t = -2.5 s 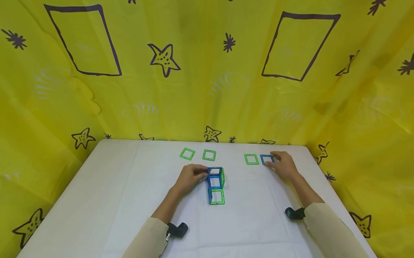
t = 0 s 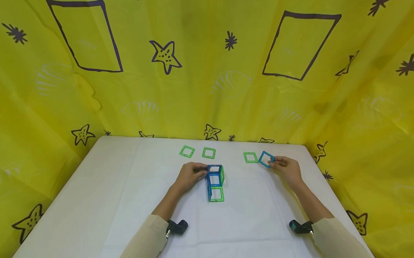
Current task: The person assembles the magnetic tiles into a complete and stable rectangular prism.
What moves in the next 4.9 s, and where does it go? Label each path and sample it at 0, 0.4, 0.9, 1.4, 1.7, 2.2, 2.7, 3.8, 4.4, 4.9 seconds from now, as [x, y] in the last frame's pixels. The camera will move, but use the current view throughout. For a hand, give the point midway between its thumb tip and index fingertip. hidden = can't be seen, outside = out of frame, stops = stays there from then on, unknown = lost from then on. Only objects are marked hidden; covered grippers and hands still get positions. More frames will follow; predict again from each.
blue and orange square tile: [267, 160] [263, 163] [259, 167] [254, 171] [252, 175] [245, 179] [236, 185] [228, 190] stops
right hand: [275, 162] [269, 167] [264, 172] [258, 178] [255, 182] [248, 188] [241, 195] [232, 200] stops

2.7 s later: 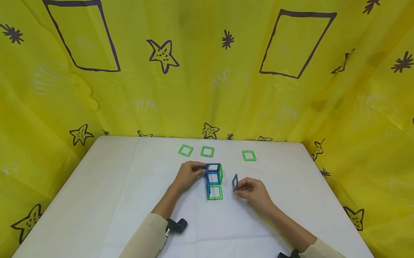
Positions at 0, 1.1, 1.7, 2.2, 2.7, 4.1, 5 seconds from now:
blue and orange square tile: [235, 183] [227, 188] [224, 188] [224, 188] [223, 188] [222, 193] [219, 198]
right hand: [239, 192] [230, 198] [227, 197] [227, 197] [227, 197] [231, 177] [235, 183]

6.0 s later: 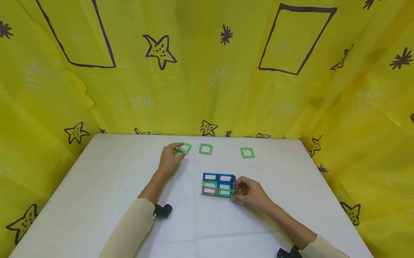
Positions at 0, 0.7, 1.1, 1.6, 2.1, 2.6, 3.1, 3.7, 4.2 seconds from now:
green square tile: [184, 148] [184, 148] [184, 151] [185, 156] [187, 156] [192, 159] [193, 163] [196, 174] [198, 179]
left hand: [187, 150] [187, 148] [188, 149] [190, 156] [192, 157] [196, 161] [196, 165] [199, 176] [201, 181]
right hand: [237, 194] [234, 186] stops

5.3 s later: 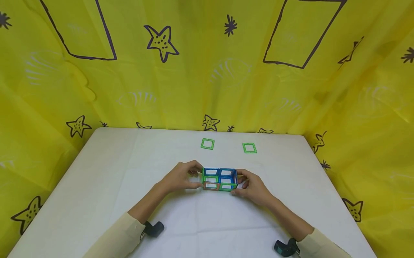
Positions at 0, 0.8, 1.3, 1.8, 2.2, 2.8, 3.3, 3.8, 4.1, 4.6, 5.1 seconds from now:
left hand: [206, 179] [206, 179] [207, 176] [205, 175] [202, 166] [203, 153] [205, 145] [208, 142] [210, 141] [209, 142] [211, 145]

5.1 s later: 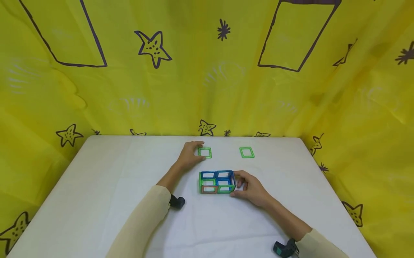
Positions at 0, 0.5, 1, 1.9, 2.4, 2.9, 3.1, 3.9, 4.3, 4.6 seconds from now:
green square tile: [205, 153] [205, 153] [203, 152] [200, 154] [203, 162] [206, 171] [208, 173] [209, 177] stops
left hand: [207, 150] [208, 153] [206, 152] [204, 155] [206, 163] [209, 172] [211, 174] [213, 178] stops

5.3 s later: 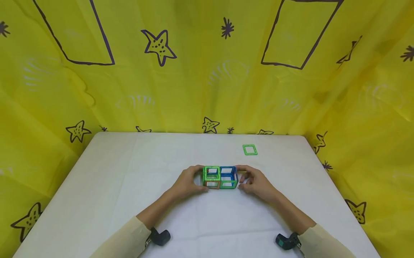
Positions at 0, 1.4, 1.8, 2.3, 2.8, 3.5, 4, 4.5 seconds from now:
right hand: [240, 178] [253, 155] [257, 152] [257, 150] [255, 152] [255, 153] [255, 155] [252, 158]

